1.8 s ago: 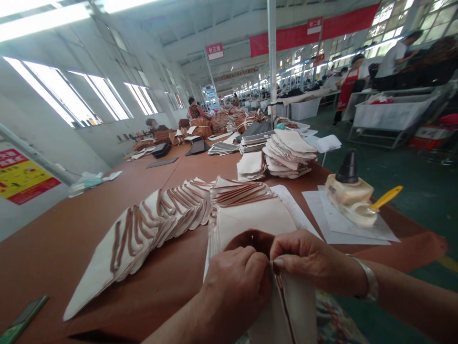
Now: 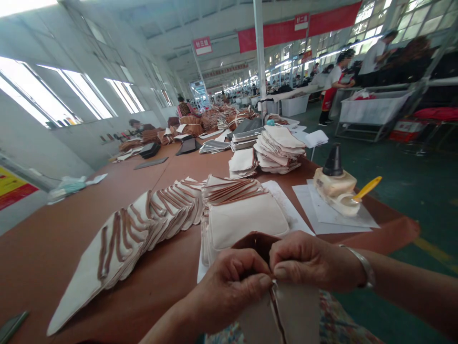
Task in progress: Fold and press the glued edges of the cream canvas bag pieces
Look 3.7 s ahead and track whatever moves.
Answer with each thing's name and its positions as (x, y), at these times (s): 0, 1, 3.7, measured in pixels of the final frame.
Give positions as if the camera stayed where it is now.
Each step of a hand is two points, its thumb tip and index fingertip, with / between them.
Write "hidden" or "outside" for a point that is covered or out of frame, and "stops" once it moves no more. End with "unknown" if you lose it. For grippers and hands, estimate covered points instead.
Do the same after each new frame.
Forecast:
cream canvas bag piece with brown trim: (279, 304) (278, 300) (325, 249)
yellow-handled glue brush: (361, 194) (361, 194) (411, 196)
left hand: (276, 282)/(266, 292) (268, 267)/(265, 278) (316, 232)/(306, 244)
right hand: (276, 277)/(287, 287) (276, 267)/(284, 267) (403, 194)/(400, 199)

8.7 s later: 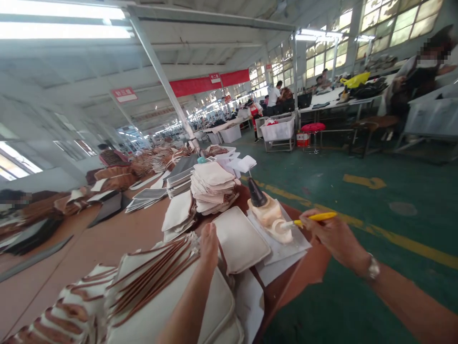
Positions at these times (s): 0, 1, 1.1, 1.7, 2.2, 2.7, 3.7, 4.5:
cream canvas bag piece with brown trim: (240, 239) (219, 263) (219, 263) (225, 249) (232, 243) (210, 292) outside outside
yellow-handled glue brush: (309, 220) (278, 223) stops
cream canvas bag piece with brown trim: (168, 311) (172, 341) outside outside outside outside stops
left hand: (212, 226)/(210, 222) (179, 281)/(180, 279) (155, 305)/(160, 303) (166, 335)/(176, 330) (195, 318)/(197, 318) (182, 302)/(182, 273) outside outside
right hand: (304, 219)/(302, 222) (266, 264)/(265, 255) (255, 266)/(253, 256) (215, 283)/(211, 274) (233, 256)/(230, 259) (210, 259)/(201, 267) outside outside

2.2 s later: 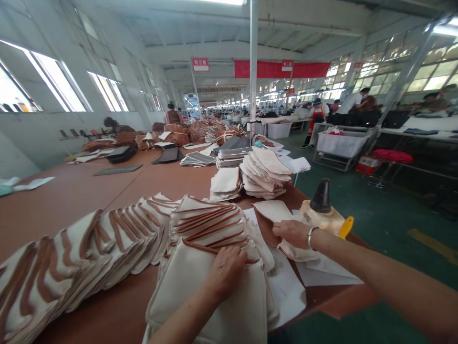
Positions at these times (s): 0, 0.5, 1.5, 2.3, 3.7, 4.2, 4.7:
cream canvas bag piece with brown trim: (285, 227) (288, 254) outside outside (271, 224) stops
cream canvas bag piece with brown trim: (208, 296) (205, 302) (205, 302) (205, 302) (210, 308) outside outside
left hand: (245, 267)/(245, 267) (271, 248)/(269, 226) (335, 297)/(331, 340) (362, 309)/(351, 342) (255, 278)/(257, 277) outside outside
right hand: (284, 239)/(280, 240) (296, 228)/(288, 231) (381, 342)/outside (412, 342)/(400, 340) (287, 254)/(275, 247) outside outside

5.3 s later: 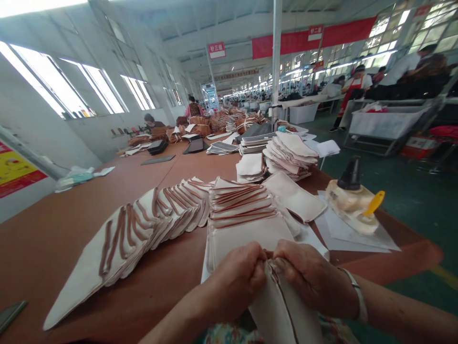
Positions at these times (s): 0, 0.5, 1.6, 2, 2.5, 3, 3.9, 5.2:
cream canvas bag piece with brown trim: (283, 308) (287, 305) (293, 310) (297, 315) (304, 315) (259, 318) (295, 314) (300, 306)
left hand: (258, 265)/(263, 272) (282, 269)/(275, 272) (276, 260)/(280, 276) (291, 276)/(284, 282) (292, 279)/(281, 287) (294, 272)/(276, 288) (303, 311)/(279, 281) unknown
right hand: (279, 263)/(280, 272) (288, 260)/(287, 273) (294, 270)/(290, 278) (304, 274)/(294, 274) (308, 281)/(315, 293) (286, 297)/(281, 268) (293, 285)/(295, 280) (313, 271)/(308, 274)

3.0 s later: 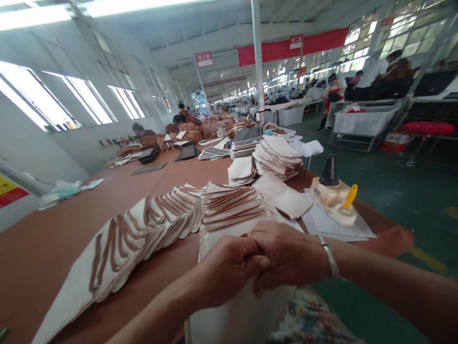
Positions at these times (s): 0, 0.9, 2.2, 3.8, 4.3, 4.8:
cream canvas bag piece with brown trim: (243, 311) (280, 307) (285, 300) (253, 250) (243, 168) (243, 168)
cream canvas bag piece with brown trim: (225, 237) (225, 237) (225, 237) hidden (243, 238) (249, 244)
left hand: (266, 262)/(253, 279) (274, 296)/(259, 274) unknown
right hand: (259, 284)/(259, 261) (269, 275)/(273, 271) (285, 260)/(281, 263) (242, 218)/(243, 222) unknown

